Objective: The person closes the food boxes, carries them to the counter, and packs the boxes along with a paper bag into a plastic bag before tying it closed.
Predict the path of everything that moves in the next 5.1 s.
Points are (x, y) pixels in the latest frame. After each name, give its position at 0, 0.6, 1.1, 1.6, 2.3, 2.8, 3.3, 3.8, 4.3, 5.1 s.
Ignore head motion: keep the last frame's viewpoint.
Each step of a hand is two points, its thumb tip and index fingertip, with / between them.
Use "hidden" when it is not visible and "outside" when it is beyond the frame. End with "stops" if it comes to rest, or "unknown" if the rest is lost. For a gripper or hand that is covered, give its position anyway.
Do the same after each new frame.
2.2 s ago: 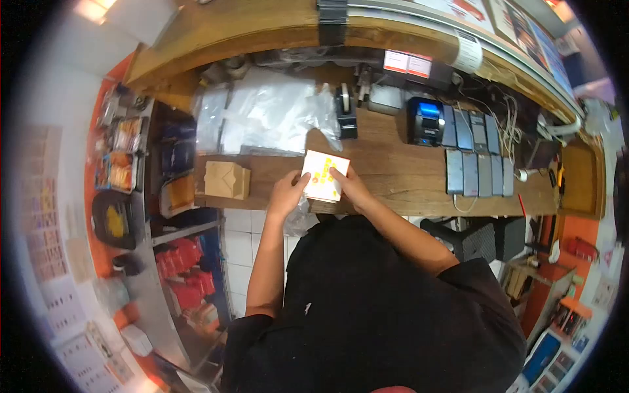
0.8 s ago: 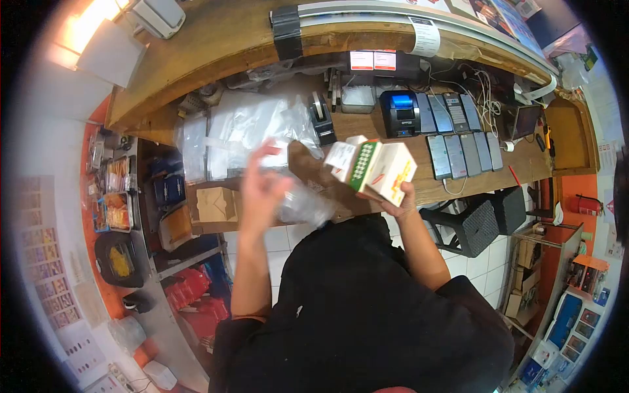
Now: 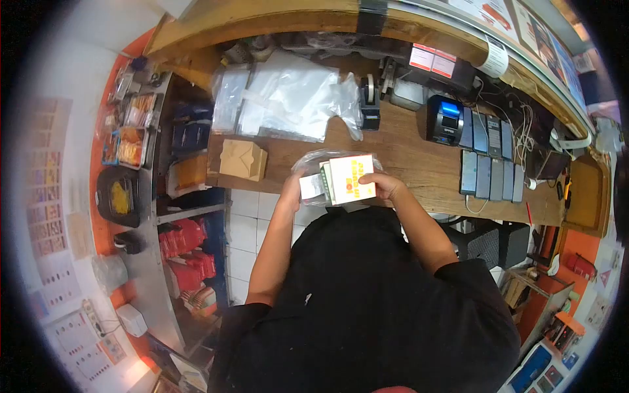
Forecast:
stack of white food boxes with yellow print: (346, 180) (341, 168) (329, 175) stops
clear plastic carrier bag: (319, 172) (327, 186) (320, 179) (331, 173) (332, 161) (323, 168) (324, 171) (323, 181) (303, 186) (303, 186)
stack of brown paper food boxes: (243, 160) (243, 160) (243, 160) (243, 160) (243, 160) (243, 160) (243, 160) (243, 160) (241, 159) (345, 184)
left hand: (302, 168)/(311, 174) (308, 176)/(308, 182) (292, 164)/(286, 167) (300, 164)/(291, 173) (287, 162)/(289, 170) (282, 173)/(279, 174) (270, 175)/(267, 169) (292, 179)/(284, 173) (228, 171)/(236, 169) (305, 207)/(271, 162)
right hand: (360, 181)/(351, 173) (352, 175)/(345, 162) (340, 171)/(340, 151) (368, 151)/(373, 147) (311, 176)/(308, 175) (287, 177)/(285, 180) (300, 176)/(298, 179) (322, 167)/(319, 164) (232, 153)/(244, 142) (362, 198)/(355, 141)

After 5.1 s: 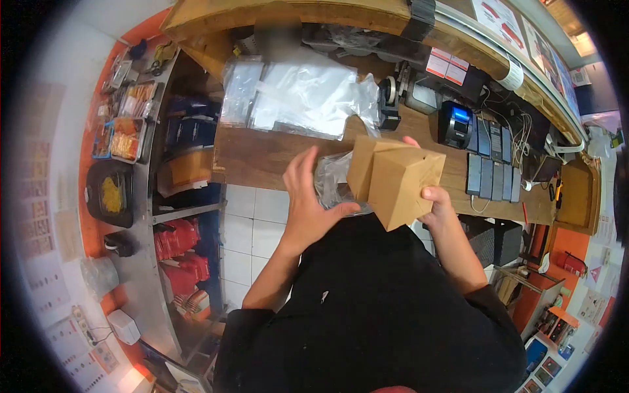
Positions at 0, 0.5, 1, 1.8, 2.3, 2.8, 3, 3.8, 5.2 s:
clear plastic carrier bag: (336, 179) (357, 167) (357, 171) (367, 170) (370, 172) (362, 171) stops
stack of brown paper food boxes: (395, 180) (351, 181) (344, 169) (344, 169) (344, 169) (335, 169) stops
small thin clear plastic bag: hidden hidden hidden hidden hidden hidden hidden (338, 90) (342, 107)
left hand: (354, 202)/(319, 154) (324, 178)/(326, 173) (316, 169)/(318, 167) (328, 171)/(330, 167) (322, 174)/(324, 165) (319, 166)/(325, 162) (293, 158)/(299, 150) (320, 106)/(318, 95) (330, 99)/(336, 88)
right hand: (422, 193)/(403, 139) (361, 181)/(355, 158) (382, 176)/(385, 158) (403, 161)/(408, 162) (434, 154)/(425, 159) (400, 156)/(383, 157) (407, 122)/(405, 117) (351, 93)/(356, 92) (344, 104)/(346, 101)

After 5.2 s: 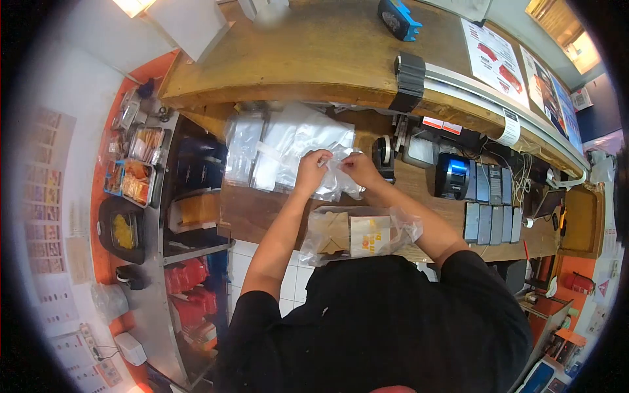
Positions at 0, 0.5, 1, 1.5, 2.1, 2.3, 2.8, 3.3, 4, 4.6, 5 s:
small thin clear plastic bag: (337, 173) (349, 165) (352, 163) (352, 159) (369, 155) (406, 145) (419, 181) (382, 191) (337, 233) (341, 228) (317, 254)
left hand: (325, 166)/(330, 156) (326, 161)/(330, 153) (329, 157)/(334, 150) (333, 157)/(339, 152) (328, 157)/(333, 151) (333, 155)/(335, 141) (405, 195)/(409, 162) (373, 196)/(371, 184) (325, 242)/(306, 220) (339, 241)/(334, 226) (305, 249)/(293, 241)
right hand: (339, 169)/(341, 165) (367, 157)/(374, 158) (372, 152)/(372, 154) (357, 159)/(361, 150) (385, 150)/(385, 150) (426, 155)/(428, 153) (435, 185)/(442, 168) (400, 196)/(397, 172) (361, 222)/(357, 206) (357, 234)/(349, 222) (328, 249)/(318, 246)

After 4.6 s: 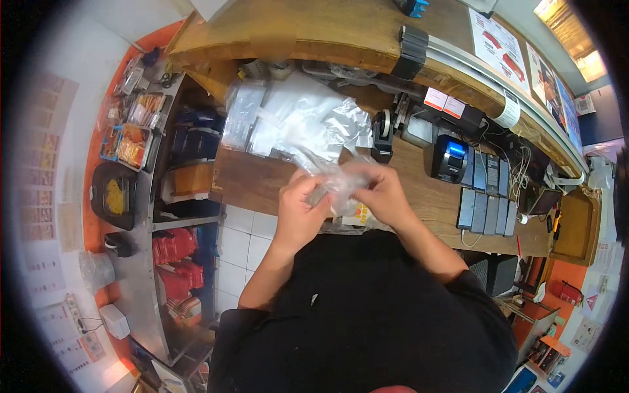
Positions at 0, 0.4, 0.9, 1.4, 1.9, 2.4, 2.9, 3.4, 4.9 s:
clear plastic carrier bag: (350, 220) (338, 201) (334, 200) (348, 195) (348, 191) (359, 191) (355, 195) (355, 193) (347, 192)
small thin clear plastic bag: (336, 181) (309, 212) hidden hidden hidden hidden hidden hidden hidden
left hand: (333, 193)/(328, 176) (297, 204)/(285, 195) (294, 206)/(283, 184) (312, 230)/(282, 179) (343, 210)/(337, 186) (357, 213)/(355, 195) (353, 217)/(363, 196) (360, 210)/(359, 201) (348, 194)/(343, 188)
right hand: (352, 191)/(344, 176) (320, 210)/(310, 206) (335, 228)/(339, 216) (408, 224)/(411, 166) (346, 200)/(347, 193) (338, 211)/(331, 198) (417, 115)/(420, 120) (423, 118)/(426, 117) (347, 211)/(349, 186)

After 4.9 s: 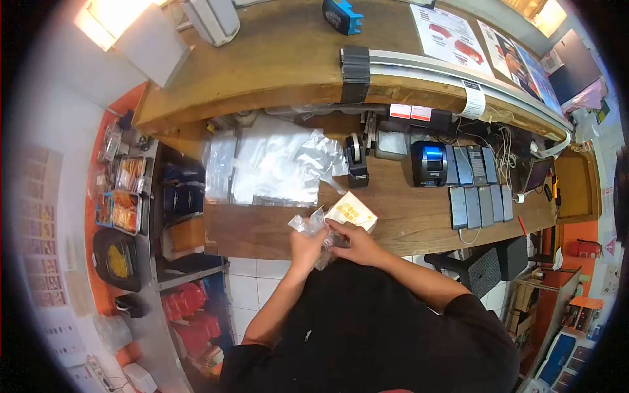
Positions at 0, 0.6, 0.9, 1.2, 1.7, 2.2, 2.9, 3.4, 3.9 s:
left hand: (328, 228)/(323, 224) (329, 251)/(329, 241) (330, 247)/(337, 240) (328, 241)/(331, 238) (328, 238)/(327, 234) (329, 239)/(328, 236) (332, 237)/(330, 233) (328, 240)/(327, 237) (333, 238)/(335, 235)
right hand: (331, 246)/(328, 221) (329, 231)/(328, 227) (334, 224)/(329, 221) (341, 229)/(336, 216) (339, 233)/(335, 219) stops

